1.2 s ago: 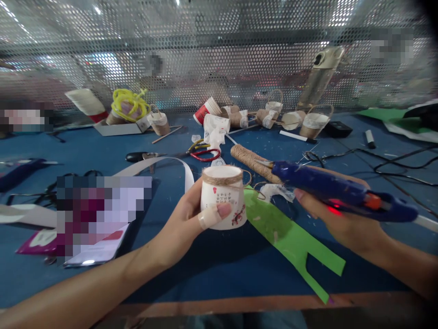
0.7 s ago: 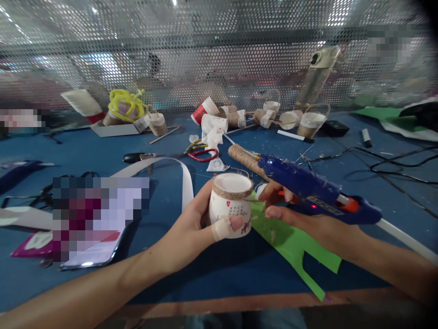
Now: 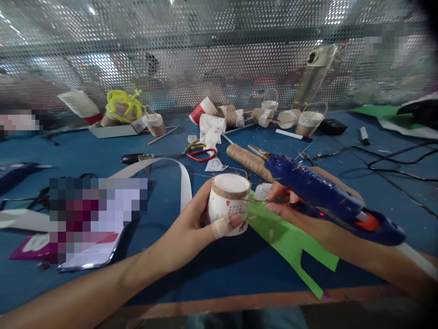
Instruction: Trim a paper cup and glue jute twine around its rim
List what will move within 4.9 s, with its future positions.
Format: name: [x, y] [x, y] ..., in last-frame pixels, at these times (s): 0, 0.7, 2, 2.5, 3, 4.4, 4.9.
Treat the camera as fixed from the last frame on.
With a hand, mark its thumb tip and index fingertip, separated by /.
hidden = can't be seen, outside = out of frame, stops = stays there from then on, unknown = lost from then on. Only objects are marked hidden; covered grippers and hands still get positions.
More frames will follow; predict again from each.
white printed paper cup: [229, 206] [231, 209] [238, 217] [236, 214] [236, 207] [221, 206] [225, 206]
blue hot glue gun: [325, 197] [320, 189] [307, 187] [306, 188] [312, 191] [292, 175] [375, 158]
jute twine strand: [255, 201] [257, 200] [262, 202] [261, 200] [262, 197] [255, 186] [269, 178]
left hand: [243, 217]/[242, 186] [245, 221]/[243, 189] [249, 234]/[252, 195] [244, 229]/[245, 193] [231, 201]/[239, 185] [217, 206]/[235, 182] [223, 201]/[237, 183]
right hand: [269, 208]/[279, 195] [267, 202]/[278, 201] [260, 205]/[280, 209] [261, 207]/[277, 206] [265, 205]/[277, 199] [267, 185]/[272, 179] [301, 172]/[321, 185]

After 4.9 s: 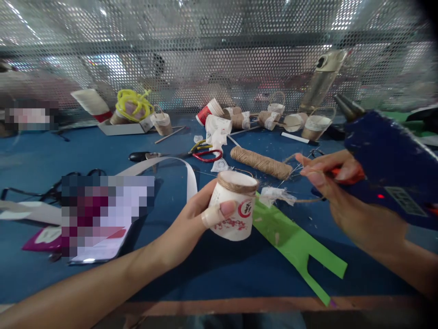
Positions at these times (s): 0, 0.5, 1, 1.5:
white printed paper cup: [233, 207] [224, 194] stops
blue hot glue gun: [390, 164] [357, 201] [337, 217] [327, 219]
jute twine strand: [277, 181] [258, 186] [259, 196] [259, 200]
left hand: [233, 201]/[246, 184] [220, 183]/[240, 180] [234, 203]/[236, 179] [241, 204]/[231, 178]
right hand: [311, 175]/[332, 189] [300, 208]/[304, 205] [295, 214]/[308, 220] [291, 213]/[318, 220]

